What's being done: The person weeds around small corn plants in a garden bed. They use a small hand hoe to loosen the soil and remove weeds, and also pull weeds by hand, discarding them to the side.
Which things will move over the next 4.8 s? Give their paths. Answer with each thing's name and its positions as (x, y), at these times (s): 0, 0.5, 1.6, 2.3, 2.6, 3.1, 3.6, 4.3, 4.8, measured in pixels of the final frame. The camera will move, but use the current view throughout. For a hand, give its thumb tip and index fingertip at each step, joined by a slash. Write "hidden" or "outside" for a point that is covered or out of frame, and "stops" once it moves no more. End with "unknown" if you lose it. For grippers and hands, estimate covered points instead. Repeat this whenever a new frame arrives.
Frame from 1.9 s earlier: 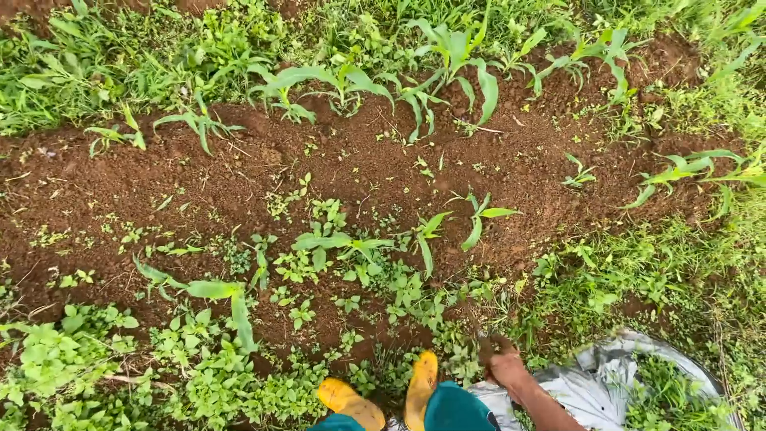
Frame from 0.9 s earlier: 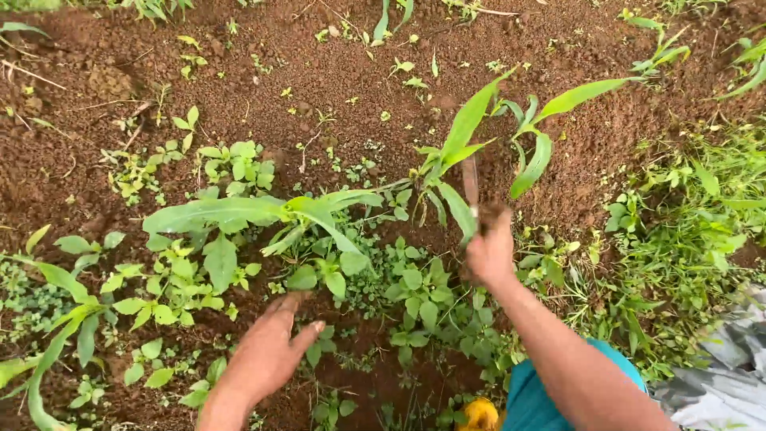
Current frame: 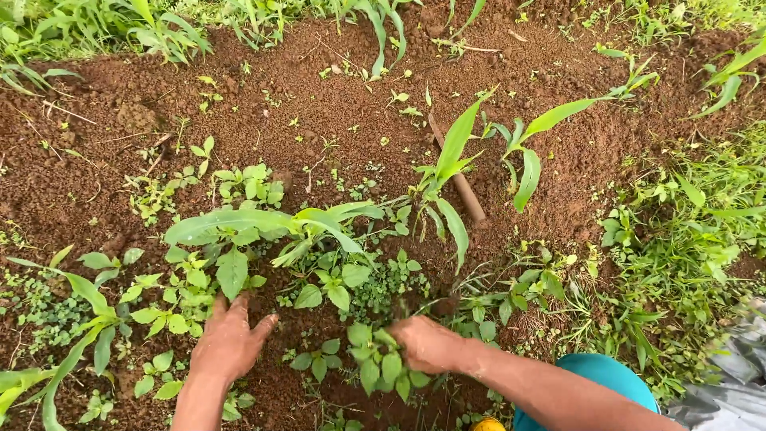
leafy dark green weed clump: (381, 359) (404, 351) (404, 351) (404, 351) (404, 351) (404, 351) (404, 351) (404, 351) hidden
small broadleaf weed: (332, 285) (332, 285) (332, 285) (332, 285) (332, 285) (332, 285) (332, 285) (310, 314) (341, 340)
left hand: (275, 314)/(241, 292) (285, 323)/(251, 291) (286, 316)/(251, 291) (293, 316)/(251, 289) (292, 323)/(252, 293) (292, 318)/(251, 290) (290, 317)/(253, 292) (291, 320)/(253, 291) (294, 304)/(258, 292)
right hand: (414, 346)/(389, 349) (412, 225)/(399, 206) (359, 259)/(346, 227) (362, 231)/(351, 224) (377, 274)/(379, 276) (376, 263)/(357, 236) (395, 281)/(383, 285) (347, 301)/(333, 298) (381, 321)/(370, 339)

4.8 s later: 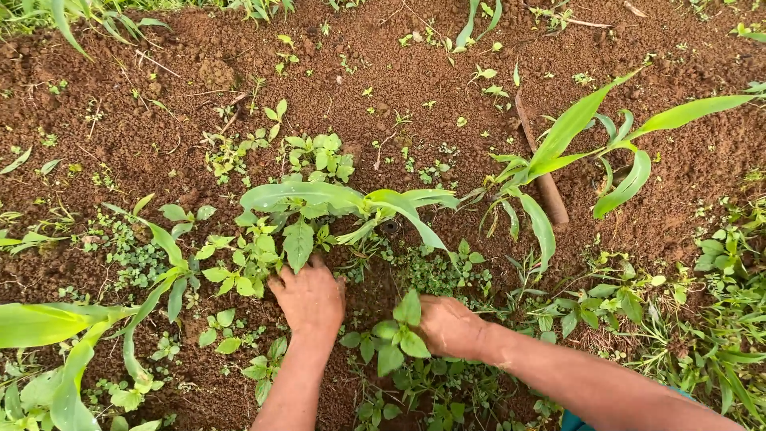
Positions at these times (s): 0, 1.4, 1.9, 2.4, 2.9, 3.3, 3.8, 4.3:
left hand: (347, 284)/(313, 267) (382, 266)/(378, 256) (428, 257)/(405, 235) (408, 291)/(421, 297) (471, 257)/(458, 243) (445, 327)/(451, 332) (386, 321)/(380, 255) (384, 326)/(383, 259)
right hand: (436, 317)/(422, 334) (471, 372)/(463, 335) (473, 368)/(467, 335) (476, 366)/(473, 341) (475, 370)/(475, 348) (482, 366)/(485, 354) (562, 224)/(571, 172) (573, 190)/(584, 195)

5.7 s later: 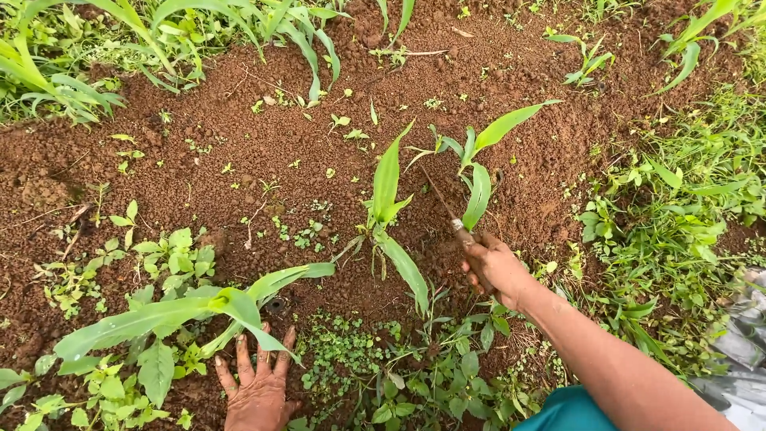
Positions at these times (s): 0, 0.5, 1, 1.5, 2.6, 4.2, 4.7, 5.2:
wooden-handled weeding knife: (456, 224) (449, 230) (436, 213) (449, 231) (553, 181) (536, 159) (526, 147) (564, 232)
left hand: (304, 407)/(289, 332) (304, 409)/(292, 334) (302, 408)/(291, 332) (303, 407)/(293, 330) (221, 367)/(236, 333) (266, 362)/(291, 328) (262, 375)/(286, 343) (304, 408)/(290, 331)
right hand: (469, 245)/(465, 235) (462, 248)/(457, 259) (439, 224)/(445, 221) (460, 251)/(454, 261) (566, 191)/(566, 187) (551, 168)/(557, 156) (535, 158)/(544, 145) (582, 251)/(573, 256)

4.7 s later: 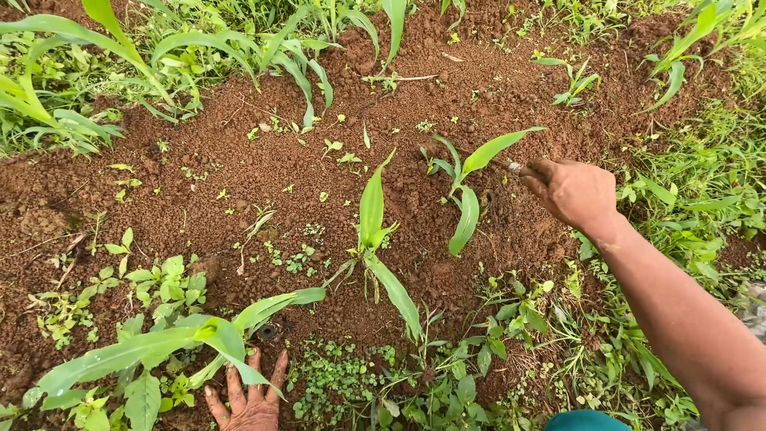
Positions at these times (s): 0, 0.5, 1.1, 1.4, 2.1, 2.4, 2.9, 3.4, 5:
wooden-handled weeding knife: (512, 168) (554, 250) (427, 262) (428, 254) (421, 250) (472, 299) (385, 351) (332, 323) (344, 328)
left hand: (254, 404)/(279, 369) outside/(282, 357) (278, 426)/(285, 354) (286, 427)/(284, 352) outside/(283, 358) (272, 425)/(285, 358) (249, 426)/(285, 357) (236, 428)/(285, 358) (281, 426)/(283, 355)
right hand: (522, 179)/(530, 165) (573, 270)/(564, 275) (443, 273)/(443, 264) (436, 265)/(444, 253) (441, 259)/(459, 271) (491, 323)/(496, 314) (409, 384)/(413, 354) (342, 344)/(334, 337) (357, 370)/(354, 349)

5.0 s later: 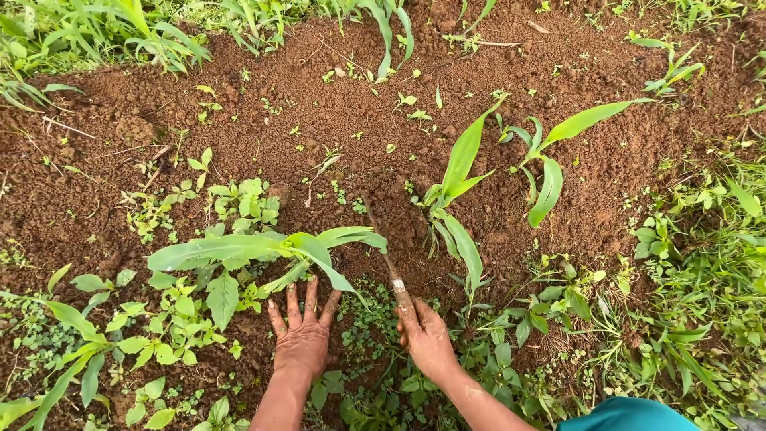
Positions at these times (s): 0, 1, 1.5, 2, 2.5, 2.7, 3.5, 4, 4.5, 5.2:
wooden-handled weeding knife: (395, 278) (426, 314) (426, 317) (426, 313) (428, 313) (427, 311) (437, 299) (433, 301) (430, 297) (426, 292)
bunch of pale green weeds: (206, 303) (208, 277) (205, 240) (265, 270) (186, 274) (196, 282) hidden hidden hidden hidden
left hand: (326, 351)/(336, 290) (230, 273)/(230, 259) (211, 253)/(216, 252) (236, 307)/(242, 302) (182, 325)/(180, 308) (185, 339)/(194, 339) (278, 227)/(258, 205) (213, 220)/(218, 202) (213, 182)/(216, 184) (206, 191)/(192, 189)
right hand: (402, 317)/(400, 299) (438, 343)/(445, 335) (442, 342)/(448, 337) (441, 336)/(449, 330) (441, 335)/(441, 337) (441, 335)/(436, 346) (443, 321)/(444, 338) (443, 316)/(445, 336) unknown

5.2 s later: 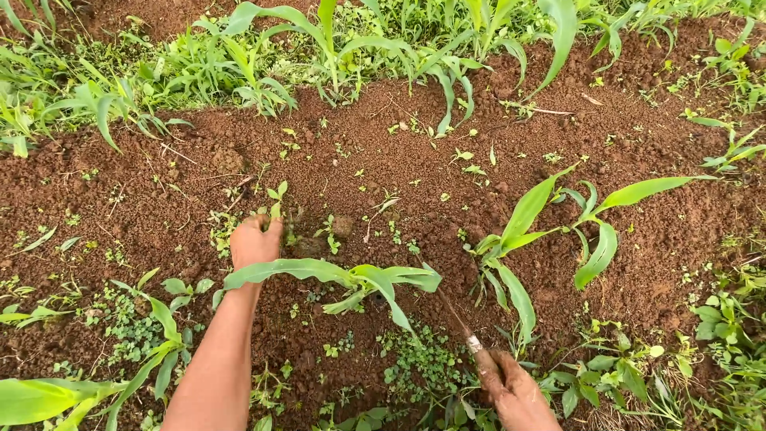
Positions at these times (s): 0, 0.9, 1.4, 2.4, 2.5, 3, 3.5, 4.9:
wooden-handled weeding knife: (470, 339) (478, 343) (478, 339) (484, 341) (481, 341) (495, 336) (499, 338) (459, 306)
left hand: (277, 222)/(265, 219) (330, 235)/(326, 229) (355, 237)/(353, 238) (358, 325)/(353, 343) (393, 355)/(392, 353) (369, 279)/(363, 278) (403, 248)/(405, 240) (330, 362)/(296, 307)
right hand: (480, 362)/(478, 358) (484, 368)/(481, 364) (486, 370)/(479, 367) (493, 375)/(486, 364) (493, 377)/(493, 360) (507, 375)/(499, 359) (507, 373)/(495, 371) (478, 319)/(488, 344)

